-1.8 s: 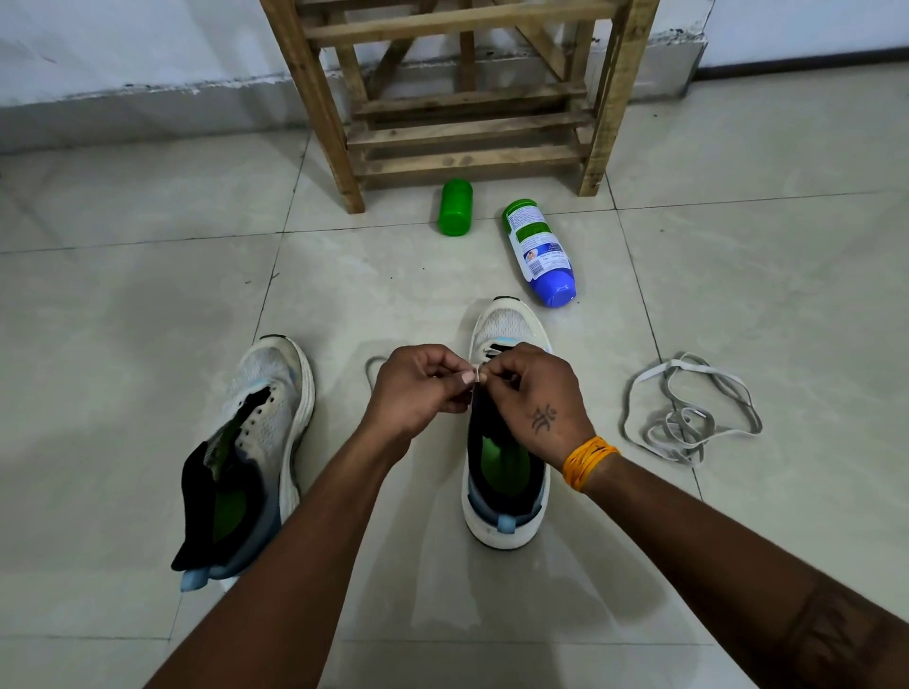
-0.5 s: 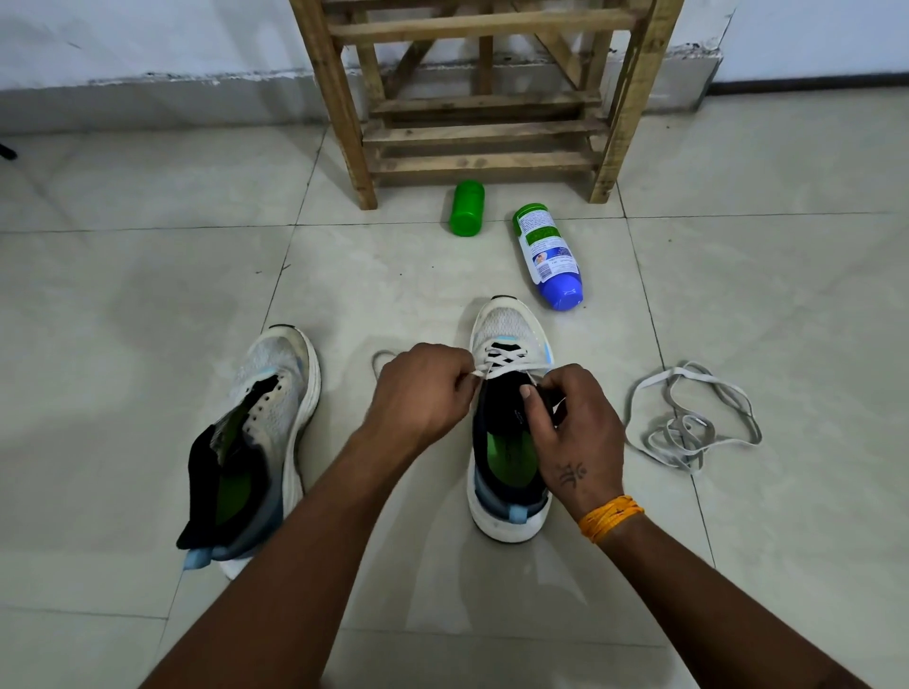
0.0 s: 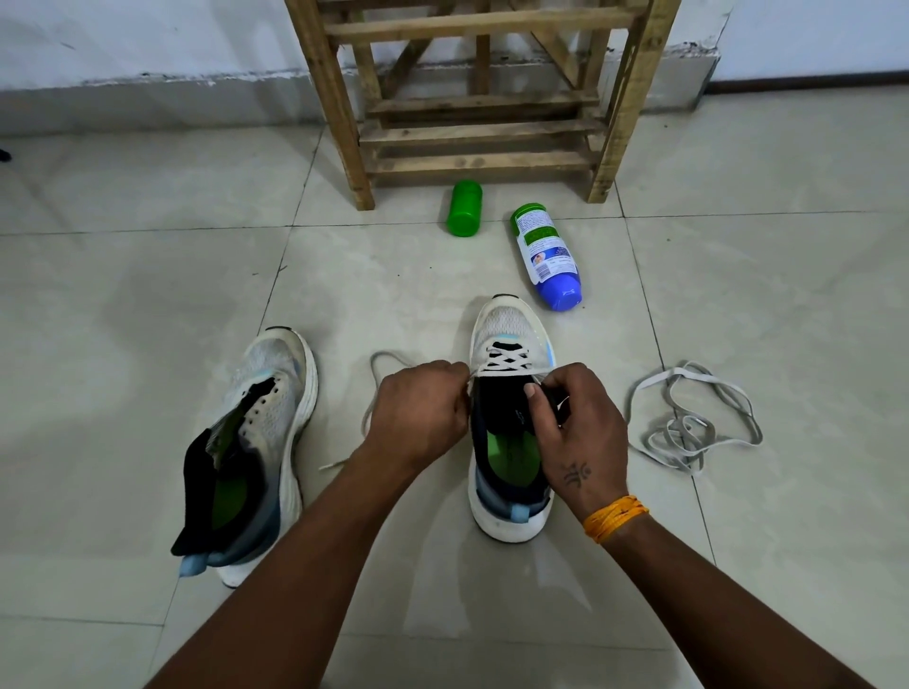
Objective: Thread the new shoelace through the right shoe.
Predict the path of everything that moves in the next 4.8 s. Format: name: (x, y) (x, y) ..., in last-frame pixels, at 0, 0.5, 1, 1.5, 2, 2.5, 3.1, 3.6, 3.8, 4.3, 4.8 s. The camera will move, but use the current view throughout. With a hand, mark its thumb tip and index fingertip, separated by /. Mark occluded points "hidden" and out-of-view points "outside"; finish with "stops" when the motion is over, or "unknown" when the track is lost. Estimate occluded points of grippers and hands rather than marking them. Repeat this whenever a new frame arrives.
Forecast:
white flat shoelace: (483, 371) (480, 371) (476, 373) (472, 349) (455, 287) (436, 271) (426, 282) (460, 236) (491, 285) (521, 335) (526, 363)
left hand: (451, 391)/(445, 397) (463, 383)/(445, 397) (457, 377)/(464, 400) (464, 332)/(467, 336) (442, 223)/(457, 234) (425, 200)/(442, 206) (417, 194)/(432, 201) (456, 237)/(461, 236) (479, 285)/(487, 280) (509, 332)/(514, 337) (508, 379)/(510, 386)
right hand: (537, 384)/(550, 396) (538, 384)/(551, 395) (538, 383)/(553, 397) (538, 383)/(551, 396) (449, 298)/(457, 305) (430, 297)/(438, 313) (425, 343)/(449, 370) (482, 275)/(479, 282) (501, 266)/(504, 290) (523, 332)/(526, 328) (542, 375)/(539, 379)

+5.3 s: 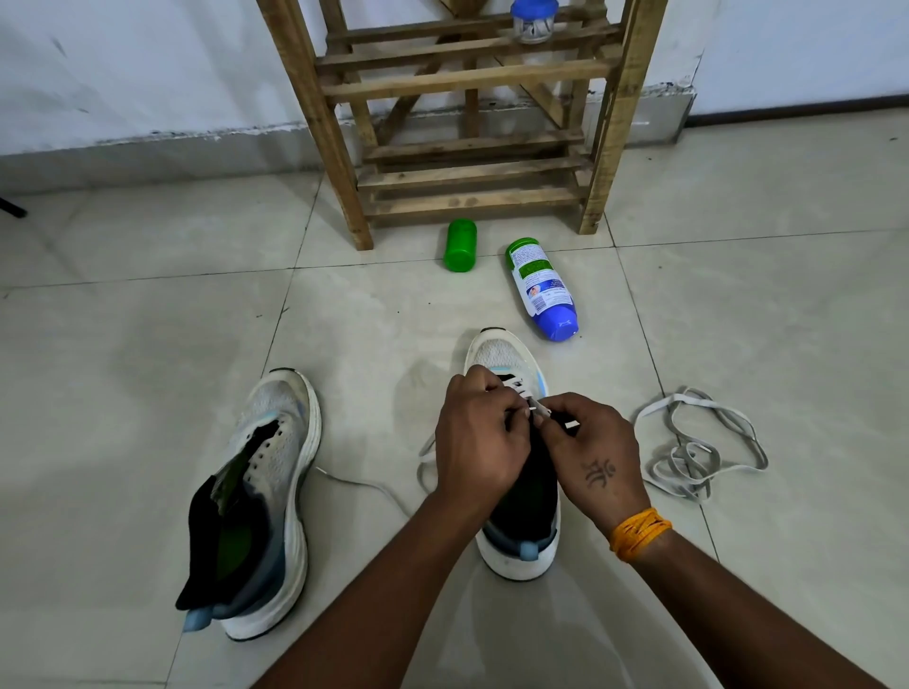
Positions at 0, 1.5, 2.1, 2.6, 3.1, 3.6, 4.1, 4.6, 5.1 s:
white sneaker with green insole: (528, 457) (523, 458) (507, 457) (504, 454) (505, 450) (506, 450) (508, 447) (519, 447) (509, 441)
white flat shoelace: (533, 403) (528, 400) (533, 411) (524, 410) (512, 406) (511, 401) (521, 398) (538, 392) (544, 352)
left hand: (517, 410)/(523, 411) (513, 409)/(525, 410) (474, 428)/(463, 428) (469, 434)/(452, 451) (468, 427)/(453, 443) (466, 424)/(452, 441) (469, 419)/(455, 434) (512, 403)/(496, 376) (551, 353)/(530, 375)
right hand: (541, 413)/(534, 409) (539, 404)/(531, 405) (596, 403)/(600, 415) (588, 423)/(589, 414) (586, 429)/(586, 416) (579, 430)/(575, 414) (543, 412)/(541, 396) (566, 390)/(551, 380) (573, 365)/(565, 359)

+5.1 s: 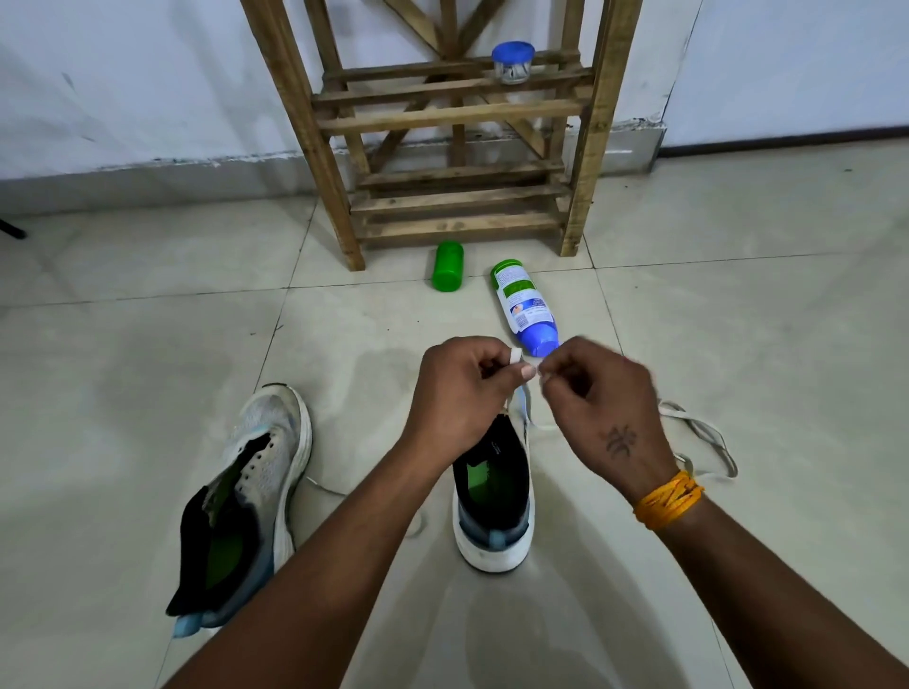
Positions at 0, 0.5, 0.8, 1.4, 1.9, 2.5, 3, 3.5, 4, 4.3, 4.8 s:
white flat shoelace: (520, 364) (504, 365) (498, 363) (489, 363) (500, 386) (484, 400) (468, 409) (461, 413) (467, 413) (466, 412) (475, 409)
left hand: (526, 365)/(507, 385) (493, 331)/(481, 355) (476, 329)/(475, 338) (479, 341)/(478, 355) (474, 391)/(477, 390) (479, 399)/(476, 401) (445, 428)/(444, 432) (446, 426)/(450, 426) (458, 427)/(465, 421) (450, 426)/(464, 420) (458, 423)/(464, 418)
right hand: (546, 375)/(539, 370) (516, 398)/(518, 396) (527, 391)/(530, 408) (496, 375)/(494, 379) (520, 380)/(521, 389) (485, 397)/(477, 393) (477, 416)/(475, 414) (472, 418)/(470, 418) (475, 417)/(477, 432) (477, 417)/(471, 429) (493, 427)/(492, 412)

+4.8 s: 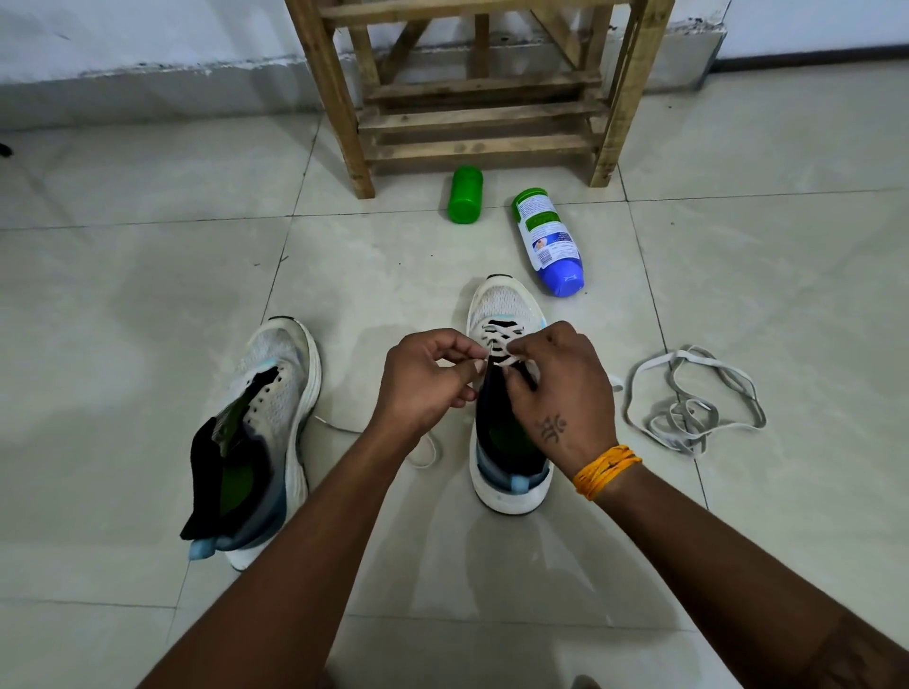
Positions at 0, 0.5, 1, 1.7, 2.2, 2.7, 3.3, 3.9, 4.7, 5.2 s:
white flat shoelace: (494, 348) (489, 345) (481, 362) (488, 356) (481, 359) (479, 359) (467, 364) (484, 343) (490, 269) (507, 293)
left hand: (475, 362)/(482, 357) (471, 364)/(475, 367) (436, 371)/(436, 362) (464, 370)/(462, 369) (432, 384)/(425, 386) (432, 391)/(427, 395) (459, 370)/(465, 374) (472, 327)/(472, 337) (484, 241)/(470, 228) (466, 212)/(457, 247)
right hand: (512, 367)/(511, 352) (503, 365)/(497, 358) (536, 370)/(551, 372) (538, 369)/(551, 373) (542, 369)/(554, 373) (546, 369)/(557, 374) (545, 369)/(557, 375) (549, 370)/(558, 376) (481, 306)/(506, 333) (483, 303)/(478, 326)

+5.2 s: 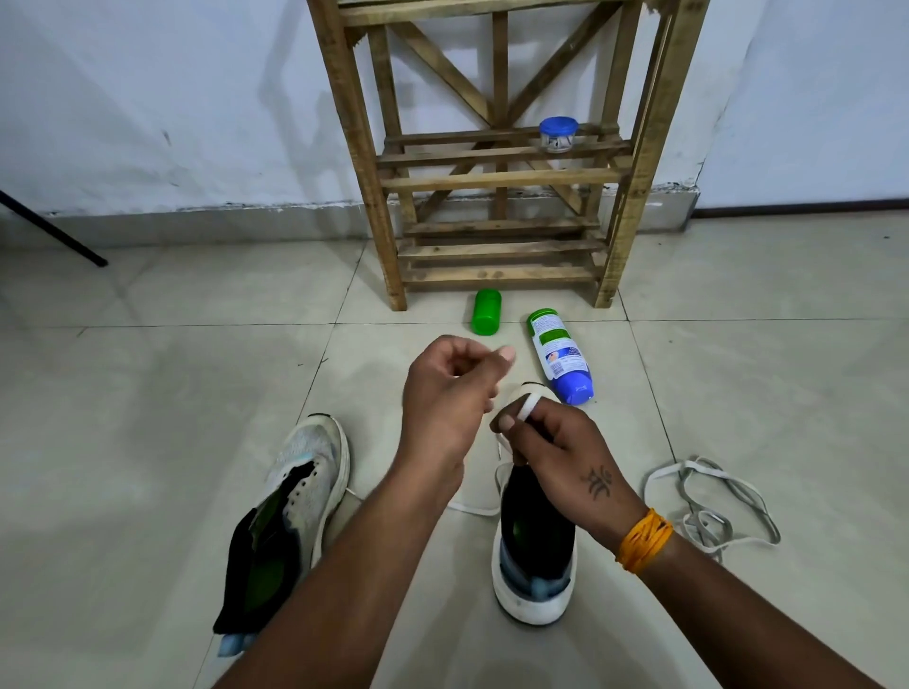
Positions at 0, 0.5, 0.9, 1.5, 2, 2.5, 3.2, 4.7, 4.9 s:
white sneaker with green insole: (534, 497) (534, 497) (534, 497) (534, 497) (534, 497) (557, 508) (561, 515) (539, 512) (528, 508)
white flat shoelace: (527, 408) (493, 411) (477, 423) (468, 463) (503, 375) (547, 455) (552, 464) (532, 472) (549, 468)
left hand: (495, 345)/(486, 370) (485, 361)/(502, 372) (462, 330)/(493, 350) (467, 348)/(496, 358) (494, 381)/(505, 391) (539, 466)/(537, 469) (541, 473)/(547, 481) (531, 484)/(531, 461) (497, 502)/(489, 488)
right hand: (506, 415)/(503, 436) (494, 441)/(497, 479) (464, 452)/(471, 463) (469, 511)/(464, 537) (510, 495)/(492, 472) (556, 473)/(556, 472) (567, 483)/(553, 476) (568, 459)/(562, 467) (584, 457)/(576, 459)

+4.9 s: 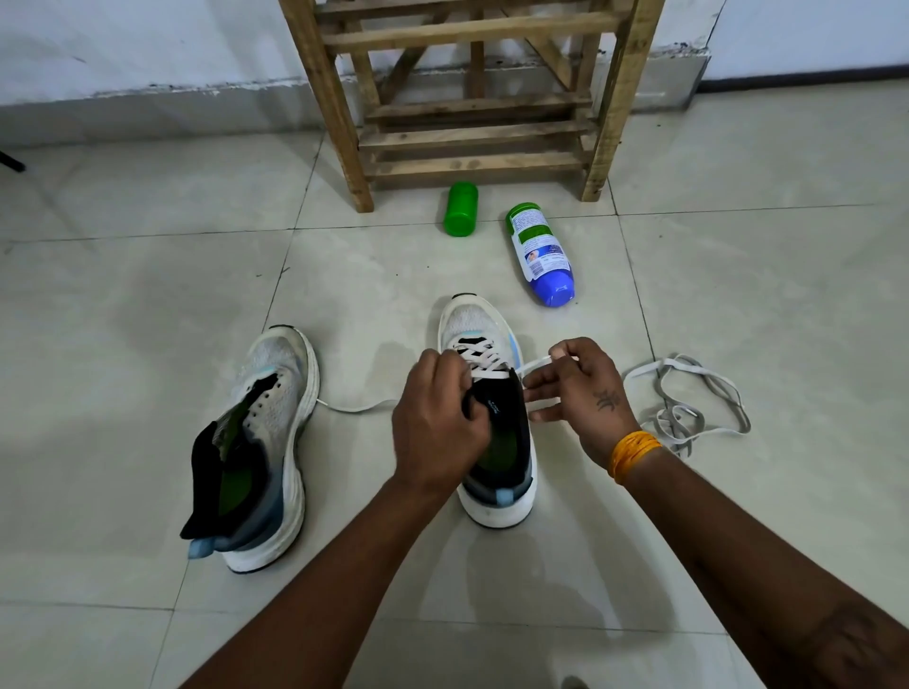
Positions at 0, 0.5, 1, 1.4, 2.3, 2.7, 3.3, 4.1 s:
white sneaker with green insole: (491, 406) (485, 403) (484, 403) (483, 400) (488, 394) stops
white flat shoelace: (523, 369) (489, 372) (498, 368) (490, 363) (503, 364) (523, 361) (523, 357) (493, 332)
left hand: (467, 405)/(458, 391) (458, 392)/(440, 406) (456, 384)/(437, 401) (457, 384)/(439, 400) (452, 377)/(439, 393) (516, 369)/(497, 345) (522, 320)/(520, 322) (502, 309)/(498, 308)
right hand: (559, 357)/(551, 360) (524, 382)/(523, 379) (523, 379)/(519, 372) (547, 396)/(545, 381) (536, 377)/(536, 385) (541, 351)/(539, 357) (523, 332)/(505, 344) (503, 331)/(502, 340)

